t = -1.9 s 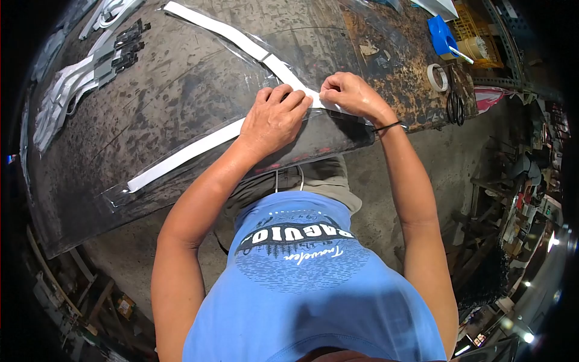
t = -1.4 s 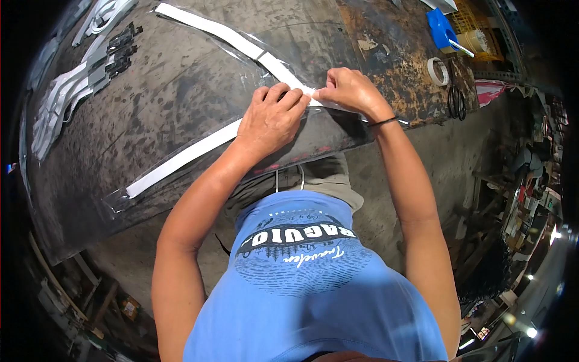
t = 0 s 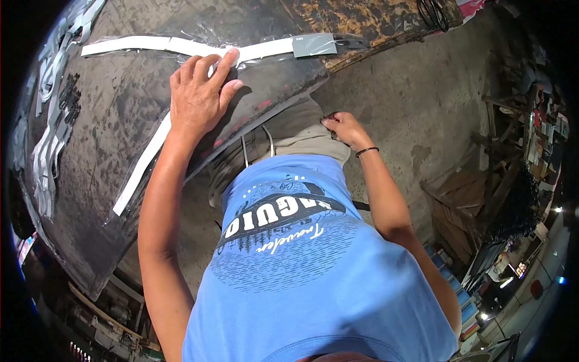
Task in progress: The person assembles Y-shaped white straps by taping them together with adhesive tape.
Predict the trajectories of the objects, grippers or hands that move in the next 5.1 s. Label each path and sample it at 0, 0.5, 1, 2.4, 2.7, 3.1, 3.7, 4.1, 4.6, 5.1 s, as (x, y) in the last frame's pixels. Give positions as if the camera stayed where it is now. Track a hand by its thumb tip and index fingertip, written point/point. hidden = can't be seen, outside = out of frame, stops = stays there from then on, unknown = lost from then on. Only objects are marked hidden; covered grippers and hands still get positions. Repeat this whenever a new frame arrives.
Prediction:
white Y-shaped strap in clear plastic: (220, 54) (218, 54) (202, 59) (210, 67) (209, 62) (215, 54) (222, 58) (220, 58) (213, 61) (190, 84)
left hand: (237, 82)/(237, 52) (238, 82)/(236, 50) (214, 79)/(203, 48) (206, 86)/(197, 67) (207, 87)/(196, 68) (243, 94)/(223, 52) (102, 52)/(105, 32) (94, 59)/(102, 38) (78, 100)/(80, 89) (132, 205)/(119, 194)
right hand: (323, 124)/(326, 126) (334, 116)/(335, 116) (297, 25)/(298, 24) (217, 57)/(230, 37) (219, 25)/(240, 15) outside (230, 57)/(233, 36) (226, 62)/(229, 36) (224, 64)/(232, 44) (222, 63)/(228, 52)

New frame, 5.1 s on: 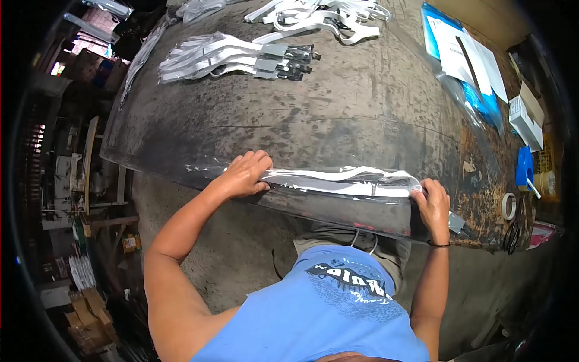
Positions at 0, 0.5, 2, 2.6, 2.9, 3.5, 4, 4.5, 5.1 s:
white Y-shaped strap in clear plastic: (398, 186) (404, 180) (403, 184) (404, 177) (407, 178) (408, 177) (411, 178) (411, 177) (407, 180)
left hand: (266, 186)/(268, 169) (261, 171)/(266, 161) (265, 96)/(270, 86) (389, 184)/(403, 159) (398, 184)/(412, 163) (405, 184)/(410, 181) (407, 184)/(411, 181) (407, 182)/(416, 178) (391, 149)/(402, 142)
right hand: (415, 192)/(422, 189) (420, 188)/(425, 183) (429, 210)/(439, 201) (437, 213)/(447, 205) (437, 213)/(444, 204) (414, 207)/(415, 191) (414, 204)/(417, 187) (408, 207)/(417, 186) (410, 188)/(415, 187)

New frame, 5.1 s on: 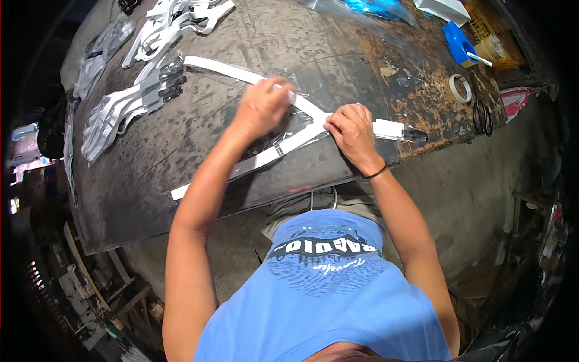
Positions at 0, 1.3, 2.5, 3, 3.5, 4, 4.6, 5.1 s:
left hand: (285, 102)/(292, 89) (323, 128)/(326, 116) (322, 123)/(321, 122) (326, 124)/(326, 119) (326, 123)/(326, 121) (327, 127)/(330, 122) (321, 122)/(324, 118) (327, 158)/(333, 138)
right hand: (328, 127)/(331, 123) (328, 121)/(331, 119) (337, 120)/(336, 116) (333, 118)/(335, 113) (338, 128)/(339, 118) (338, 120)/(338, 115) (336, 127)/(339, 119) (337, 125)/(339, 116)

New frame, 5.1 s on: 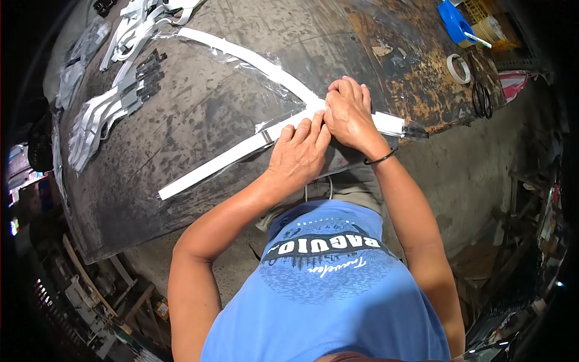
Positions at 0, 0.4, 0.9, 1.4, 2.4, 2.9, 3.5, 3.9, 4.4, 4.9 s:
white Y-shaped strap in clear plastic: (315, 107) (316, 106) (318, 105) (319, 104) (323, 106) (325, 107) stops
black-handled scissors: (480, 92) (480, 92) (480, 92) (480, 92) (480, 92) (480, 92) (478, 91) (482, 105) (493, 169) (482, 154)
left hand: (319, 148)/(324, 125) (318, 141)/(324, 118) (314, 141)/(325, 111) (315, 136)/(328, 109) (331, 127)/(335, 117) (335, 123)/(334, 115) (455, 154)/(442, 153) (466, 136)/(472, 124) (452, 126)/(453, 118) (462, 79)/(455, 94)
right hand: (328, 110)/(330, 101) (349, 110)/(349, 105) (334, 107)/(338, 102) (431, 119)/(432, 119) (470, 151)/(469, 146) (484, 126)/(484, 121) (483, 105)/(486, 94) (480, 110)/(491, 103) (496, 188)/(482, 156) (486, 169)/(470, 142)

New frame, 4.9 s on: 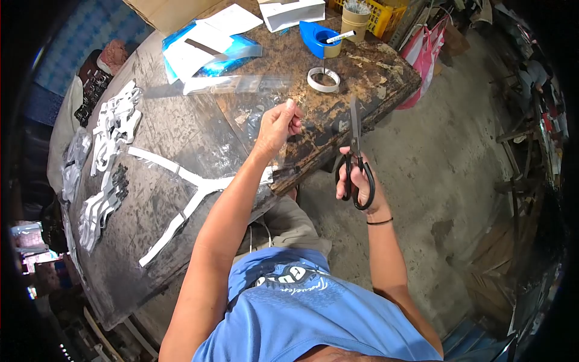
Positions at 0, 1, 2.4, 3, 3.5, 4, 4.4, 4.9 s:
black-handled scissors: (356, 156) (353, 145) (357, 167) (356, 163) (357, 174) (371, 92) stops
left hand: (292, 101)/(301, 117) (334, 166)/(331, 142) (309, 146)/(312, 153) (311, 148)/(314, 153) (308, 157)/(311, 162) (314, 185)/(312, 188) (283, 174)/(304, 205) (278, 180)/(309, 217)
right hand: (358, 170)/(342, 151) (339, 152)/(344, 136) (364, 180)/(357, 173) (356, 173)/(350, 167) (357, 191)/(347, 175) (372, 101)/(379, 84) (321, 160)/(310, 142) (293, 189)/(293, 185)

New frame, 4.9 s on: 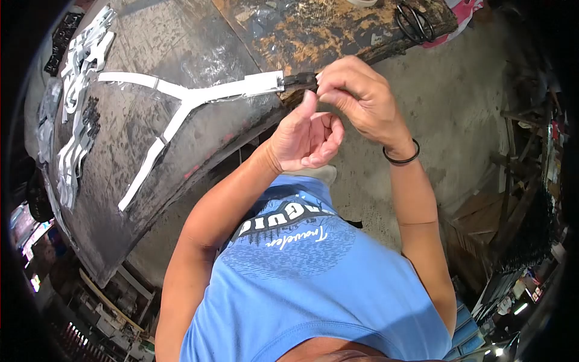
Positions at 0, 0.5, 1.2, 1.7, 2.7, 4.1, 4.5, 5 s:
black-handled scissors: (412, 20) (412, 20) (412, 20) (405, 13) (357, 81) (404, 8) (407, 15) (407, 15)
left hand: (300, 86)/(338, 139) (260, 176)/(272, 175) (292, 47)/(278, 40) (306, 20)/(299, 21) (301, 30)/(299, 35) (273, 85)/(266, 93) (247, 111)/(248, 122) (210, 154)/(229, 166)
right hand: (324, 99)/(325, 93) (305, 136)/(305, 137) (373, 102)/(375, 105) (421, 31)/(419, 15) (377, 96)/(347, 87) (408, 15)/(413, 3) (273, 94)/(244, 76) (291, 133)/(295, 129)

